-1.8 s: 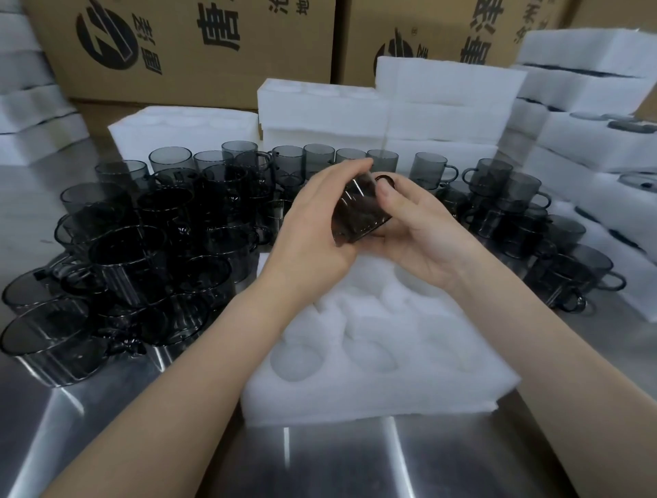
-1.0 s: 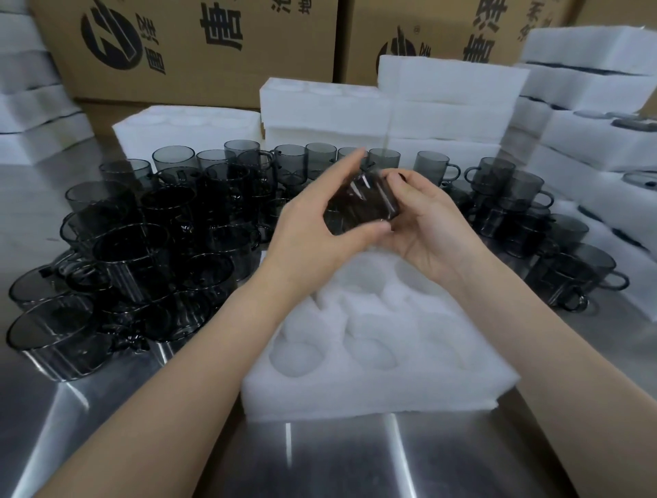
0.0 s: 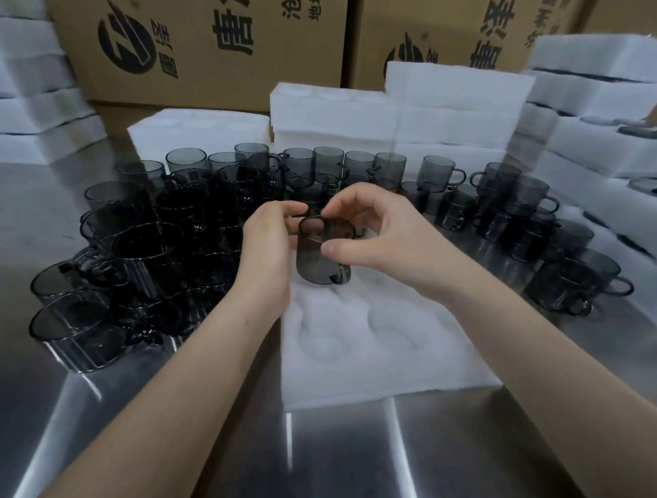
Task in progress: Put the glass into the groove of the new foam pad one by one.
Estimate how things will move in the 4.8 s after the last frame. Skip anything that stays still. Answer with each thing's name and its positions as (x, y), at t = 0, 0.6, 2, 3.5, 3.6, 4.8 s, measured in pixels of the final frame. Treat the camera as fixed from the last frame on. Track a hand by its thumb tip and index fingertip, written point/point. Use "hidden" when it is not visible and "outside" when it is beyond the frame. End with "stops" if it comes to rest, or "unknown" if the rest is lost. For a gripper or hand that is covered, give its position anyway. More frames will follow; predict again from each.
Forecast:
smoky gray glass mug: (323, 249) (332, 252) (330, 266) (316, 277) stops
smoky gray glass mug: (339, 216) (339, 216) (339, 216) (357, 208) (357, 210) (350, 202)
white foam pad with six grooves: (385, 313) (398, 307) (395, 315) (383, 331) stops
left hand: (294, 212)/(309, 206) (307, 214)/(331, 224) (299, 232)/(323, 227) (382, 243)/(359, 188) (380, 240)/(358, 196) (368, 240)/(363, 186)
right hand: (322, 250)/(326, 223) (336, 256)/(309, 235) (333, 290)/(304, 249) (348, 221)/(359, 195) (348, 222)/(358, 198) (347, 224)/(363, 194)

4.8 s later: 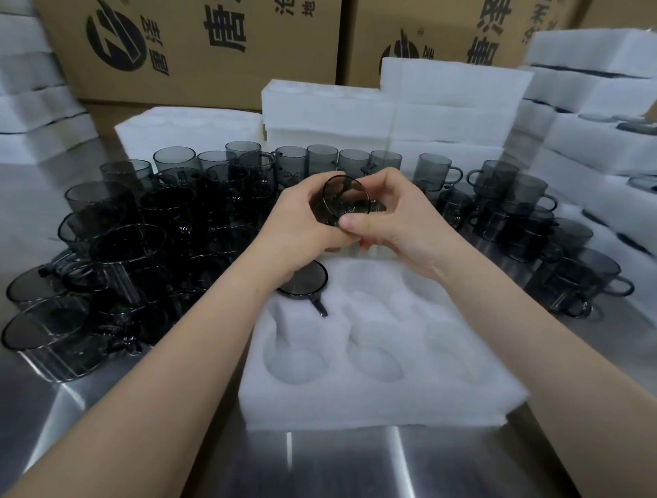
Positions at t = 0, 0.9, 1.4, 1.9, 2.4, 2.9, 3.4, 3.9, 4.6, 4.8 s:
smoky gray glass mug: (342, 201) (337, 183) (349, 208) (357, 204) (353, 204) (354, 198) (330, 188) (336, 202) (338, 209) (333, 206)
left hand: (361, 240)/(356, 185) (366, 215)/(350, 166) (353, 249)/(360, 188) (359, 242)/(363, 180) (355, 239)/(360, 184) (354, 236)/(353, 178) (352, 219)/(319, 168) (343, 179)/(337, 182) (363, 212)/(347, 187) (363, 228)/(340, 186)
right hand: (339, 224)/(355, 193) (372, 179)/(344, 173) (347, 214)/(361, 185) (376, 176)/(364, 175) (356, 204)/(362, 178) (386, 177)/(371, 173) (356, 191)/(357, 219) (374, 184)/(361, 201) (364, 176)/(388, 223) (356, 181)/(378, 231)

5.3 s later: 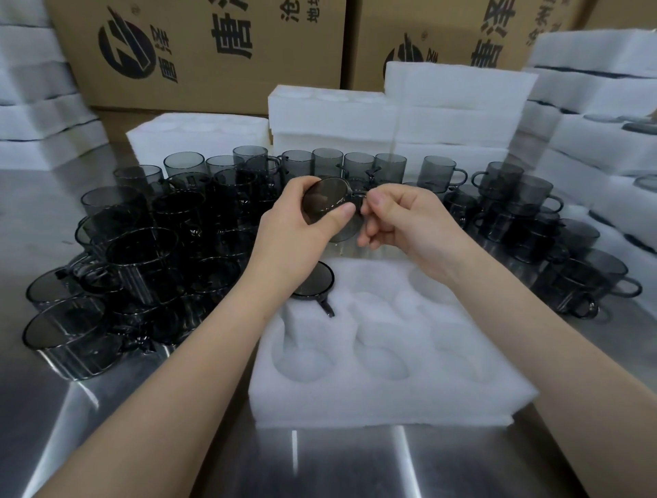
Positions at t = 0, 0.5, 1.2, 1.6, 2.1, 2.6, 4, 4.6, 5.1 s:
smoky gray glass mug: (332, 207) (341, 213) (356, 209) (351, 205) (361, 202) (363, 207) (363, 206) (364, 218) (350, 208)
left hand: (349, 204)/(326, 180) (344, 194)/(337, 190) (344, 196)/(356, 175) (377, 226)/(361, 175) (373, 236)/(359, 173) (372, 245)/(361, 173) (386, 245)/(366, 166) (374, 258)/(383, 188) (377, 236)/(344, 181)
right hand: (367, 193)/(365, 215) (380, 179)/(371, 206) (366, 195)/(339, 184) (367, 180)/(343, 172) (376, 166)/(336, 191) (378, 172)/(347, 191) (375, 173)/(342, 184) (364, 190)/(369, 198) (363, 197)/(336, 187)

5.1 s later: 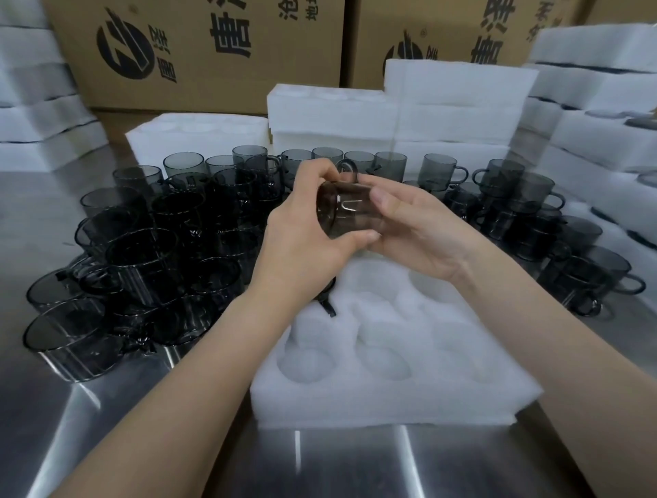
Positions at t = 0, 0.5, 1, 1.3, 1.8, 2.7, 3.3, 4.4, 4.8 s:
smoky gray glass mug: (350, 207) (355, 203) (351, 197) (342, 198) (360, 234) (370, 279) stops
smoky gray glass mug: (360, 162) (360, 162) (360, 162) (360, 162) (360, 162) (360, 162) (352, 164) (362, 156) (343, 190)
left hand: (377, 234)/(343, 180) (373, 233)/(353, 172) (358, 202)/(347, 186) (343, 178)/(339, 210) (320, 169)/(338, 218) (326, 207)/(331, 233) (337, 224)/(334, 247) (336, 222)/(330, 246) (378, 233)/(331, 167)
right hand: (363, 196)/(336, 186) (370, 185)/(342, 187) (359, 218)/(341, 193) (349, 225)/(338, 198) (351, 223)/(367, 204) (323, 289)/(337, 246) (356, 179)/(348, 157) (377, 153)/(373, 153) (350, 185)/(352, 182)

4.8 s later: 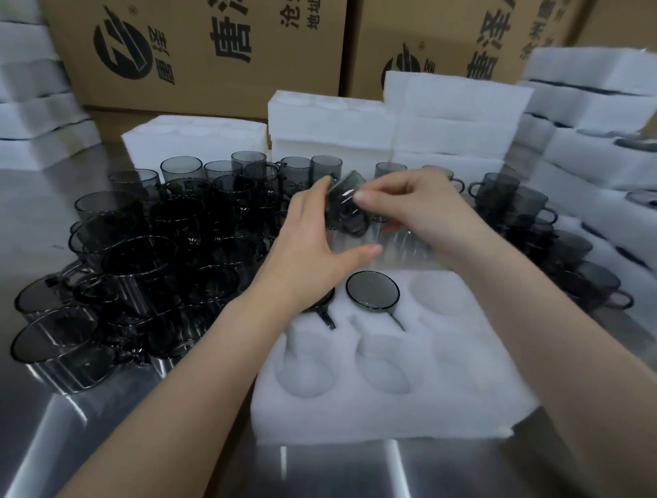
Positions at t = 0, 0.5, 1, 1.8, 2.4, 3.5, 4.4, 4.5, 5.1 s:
smoky gray glass mug: (346, 203) (346, 219) (356, 229) (359, 236) (347, 227) (354, 225) (327, 205) (325, 208) (335, 211)
left hand: (378, 246)/(332, 177) (350, 245)/(340, 197) (367, 260)/(362, 201) (384, 263)/(363, 218) (369, 256)/(352, 194) (375, 254)/(368, 195) (333, 198)/(325, 182) (327, 192)/(325, 191) (345, 200)/(335, 190)
right hand: (352, 197)/(354, 194) (336, 237)/(347, 190) (364, 191)/(362, 215) (343, 203)/(370, 221) (354, 219)/(350, 190) (360, 199)/(358, 193) (366, 199)/(353, 220) (365, 205)/(347, 218) (367, 189)/(376, 232)

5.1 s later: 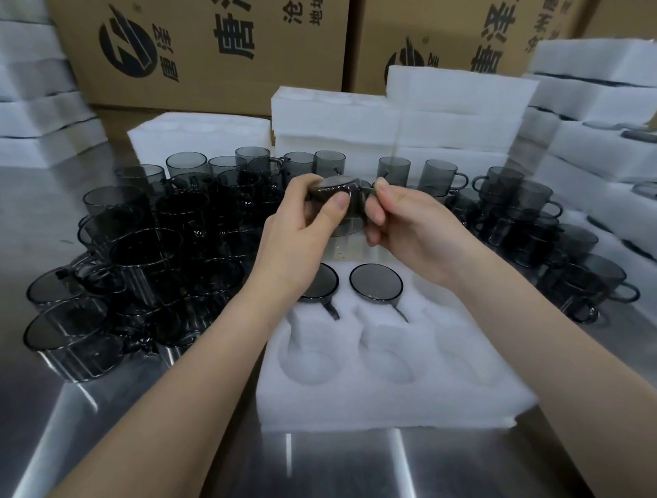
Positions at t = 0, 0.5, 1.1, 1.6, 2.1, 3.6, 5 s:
smoky gray glass mug: (338, 202) (336, 195) (359, 206) (367, 205) (370, 211) (373, 226) (436, 264)
white foam pad with six grooves: (387, 339) (387, 339) (387, 339) (387, 339) (387, 339) (387, 339) (381, 321)
left hand: (348, 192)/(338, 183) (344, 193)/(333, 167) (372, 234)/(366, 171) (368, 240)/(365, 175) (379, 243)/(371, 177) (389, 263)/(372, 168) (372, 312)/(365, 270)
right hand: (370, 181)/(379, 223) (378, 175)/(369, 203) (370, 181)/(347, 180) (386, 169)/(354, 177) (385, 171)/(352, 196) (375, 192)/(380, 205) (406, 229)/(430, 237)

